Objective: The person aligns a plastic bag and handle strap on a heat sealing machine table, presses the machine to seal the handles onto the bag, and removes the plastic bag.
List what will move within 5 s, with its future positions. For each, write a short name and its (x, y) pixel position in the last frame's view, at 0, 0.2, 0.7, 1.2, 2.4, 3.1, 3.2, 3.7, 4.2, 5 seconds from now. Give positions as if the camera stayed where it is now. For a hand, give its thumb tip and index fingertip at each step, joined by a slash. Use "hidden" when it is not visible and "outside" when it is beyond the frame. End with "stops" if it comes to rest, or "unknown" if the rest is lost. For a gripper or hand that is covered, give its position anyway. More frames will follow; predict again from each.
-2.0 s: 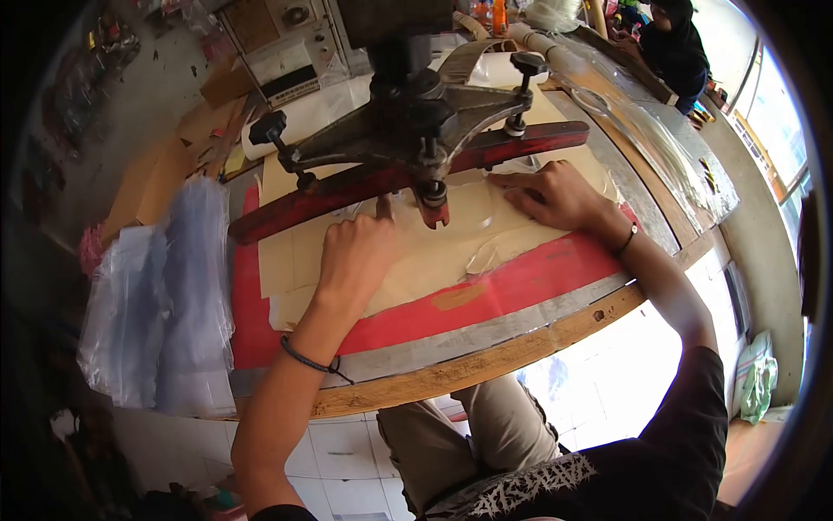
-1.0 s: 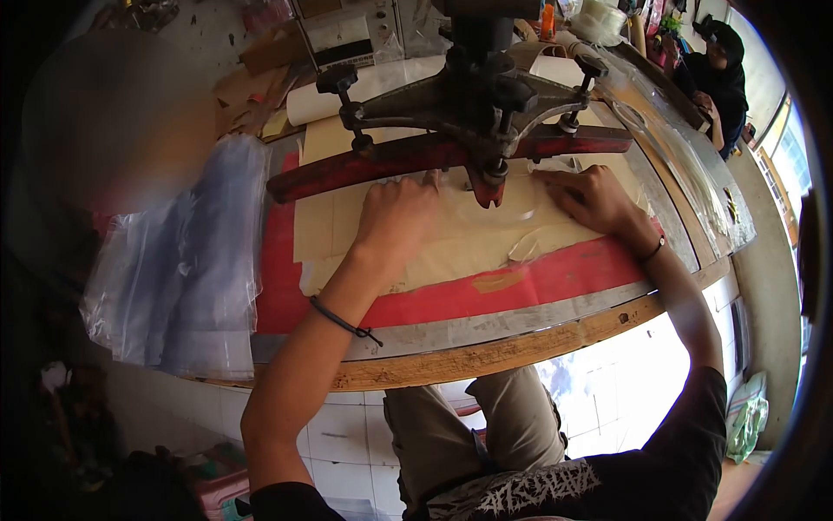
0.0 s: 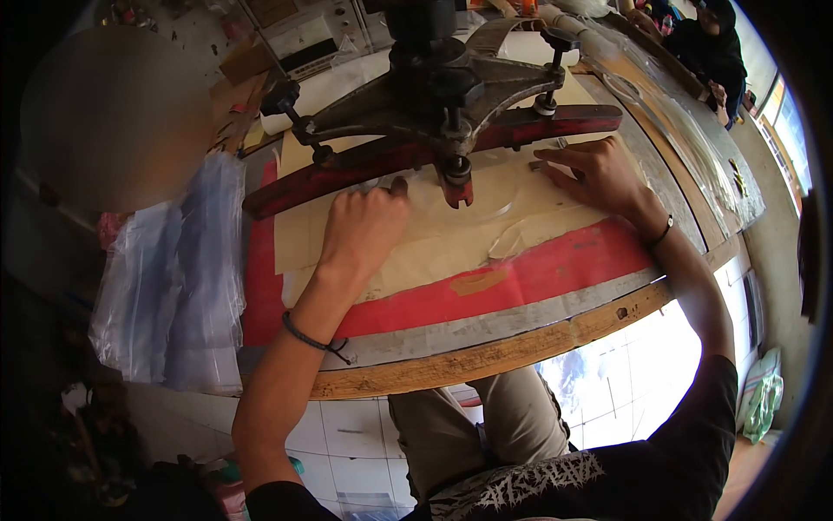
left hand: (386, 203)/(389, 178) (375, 204)/(379, 177) (387, 195)/(386, 186) (390, 209)/(389, 203) (399, 234)/(412, 204) (405, 221)/(409, 198) (407, 217)/(408, 198) (413, 197)/(411, 190) (399, 222)/(378, 221) (396, 201)/(378, 232)
right hand: (553, 170)/(541, 157) (562, 160)/(550, 144) (564, 151)/(557, 133) (583, 164)/(574, 154) (551, 215)/(529, 195) (553, 214)/(531, 193) (553, 213)/(533, 190) (551, 211)/(531, 186) (566, 167)/(581, 176) (581, 147)/(573, 153)

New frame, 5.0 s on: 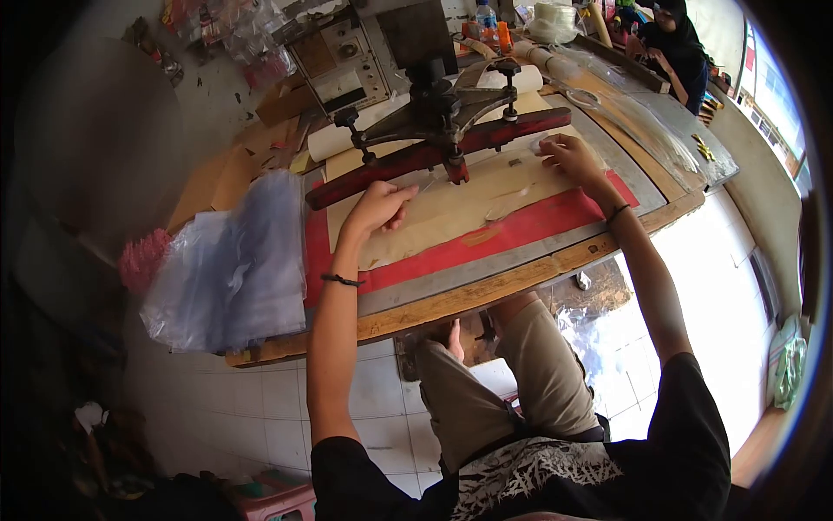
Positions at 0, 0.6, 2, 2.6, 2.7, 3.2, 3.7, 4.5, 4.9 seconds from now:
clear plastic bag with handle strap: (469, 167) (502, 217) (526, 291) (526, 313) (526, 311) (530, 310) (526, 299) (518, 292) (519, 297)
left hand: (418, 187)/(407, 209) (427, 278)/(417, 291) (471, 378)/(490, 365) (498, 375)/(515, 360) (498, 376)/(513, 370) (500, 374)/(510, 381) (505, 378)/(509, 383) (511, 385)/(513, 383) (497, 374)/(504, 381)
right hand: (543, 142)/(541, 149) (588, 203)/(590, 213) (620, 325)/(620, 311) (604, 343)/(585, 338) (605, 343)/(585, 340) (619, 338)/(589, 345) (602, 346)/(589, 349) (599, 339)/(598, 350) (594, 342)/(590, 357)

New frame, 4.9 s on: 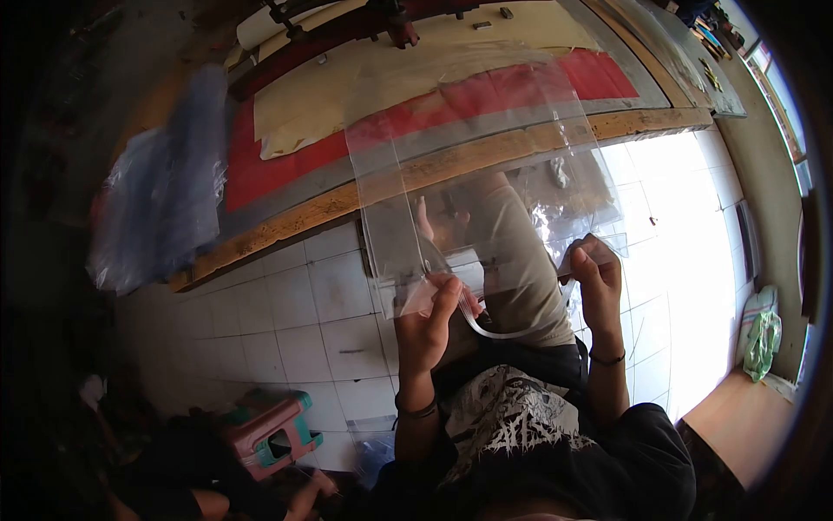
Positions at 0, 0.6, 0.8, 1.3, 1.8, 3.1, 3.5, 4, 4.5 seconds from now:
clear plastic bag with handle strap: (482, 180) (489, 184) (492, 182) (482, 181) (483, 179) (490, 184) (486, 187) (476, 160) (472, 157)
left hand: (452, 280)/(462, 289) (429, 274)/(462, 268) (436, 271)/(462, 259) (458, 268)/(466, 254) (474, 288)/(468, 261) (474, 298)/(458, 255) (468, 301)/(462, 262) (408, 260)/(421, 247) (412, 271)/(410, 252)
right hand: (579, 249)/(573, 268) (612, 235)/(552, 247) (610, 235)/(550, 243) (570, 240)/(551, 246) (601, 230)/(557, 240) (585, 270)/(573, 244) (589, 260)/(571, 243) (615, 220)/(575, 212) (587, 229)/(583, 219)

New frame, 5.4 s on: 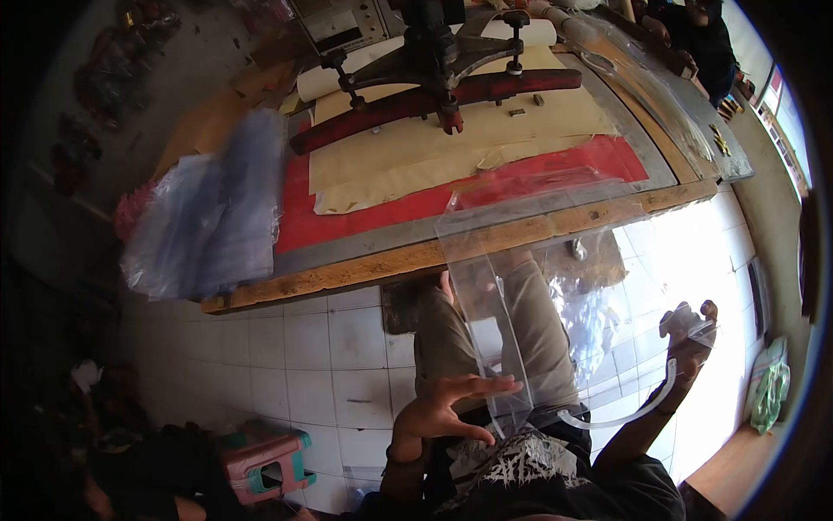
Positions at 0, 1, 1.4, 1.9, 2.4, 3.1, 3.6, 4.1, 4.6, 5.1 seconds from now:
clear plastic bag with handle strap: (566, 306) (517, 332) (541, 323) (611, 317) (489, 229) (512, 250) (558, 318) (554, 343) (525, 302) (607, 288)
left hand: (489, 447)/(512, 384) (428, 360)/(441, 352) (465, 338)/(463, 330) (515, 369)/(526, 333) (468, 330)/(459, 292) (459, 351)/(449, 310) (447, 371)/(417, 357) (440, 372)/(439, 306) (422, 269)/(438, 267) (541, 251)/(542, 241)
right hand: (688, 368)/(701, 304) (558, 335)/(564, 316) (573, 372)/(583, 354) (667, 331)/(677, 304) (611, 294)/(610, 267) (605, 308)/(621, 272) (662, 327)/(688, 309) (679, 296)/(682, 255) (609, 246)/(609, 237) (692, 281)/(707, 269)

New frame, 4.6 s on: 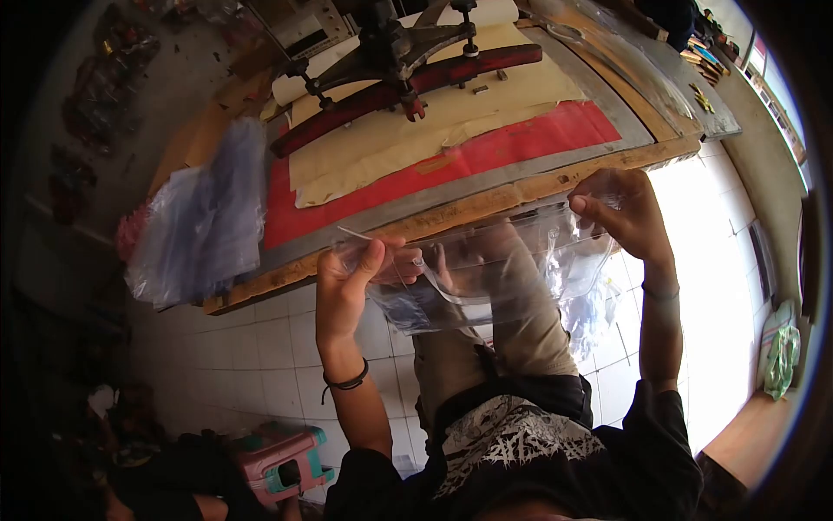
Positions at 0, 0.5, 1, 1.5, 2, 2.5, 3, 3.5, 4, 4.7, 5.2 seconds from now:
clear plastic bag with handle strap: (488, 267) (568, 245) (669, 140) (565, 175) (558, 188) (564, 204) (565, 210) (609, 166) (590, 139) (569, 128) (586, 131)
left hand: (382, 243)/(401, 241) (484, 211)/(488, 203) (592, 119)/(624, 81) (502, 264)/(496, 245) (506, 260)/(498, 255) (515, 279)/(501, 263) (523, 290)/(535, 275) (555, 148)/(535, 99) (562, 156)/(566, 109) (567, 156)/(566, 141) (565, 163)/(581, 134)
right hand: (571, 205)/(574, 197) (670, 234)/(684, 219) unknown

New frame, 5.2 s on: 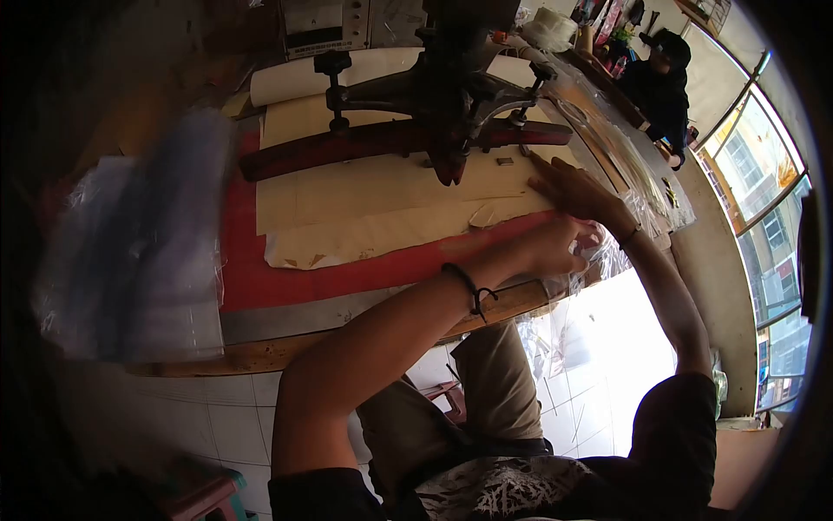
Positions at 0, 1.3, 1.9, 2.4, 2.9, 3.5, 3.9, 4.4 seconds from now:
clear plastic bag with handle strap: (609, 241) (605, 259) (603, 254) (604, 253) (600, 250) (600, 250) (602, 248) hidden
left hand: (585, 268)/(599, 240) (573, 241)/(573, 214) stops
right hand: (537, 182)/(533, 152) (667, 252)/(669, 238) (579, 148)/(558, 125) (577, 140)/(559, 121) (577, 146)/(553, 125) (583, 145)/(561, 124) stops

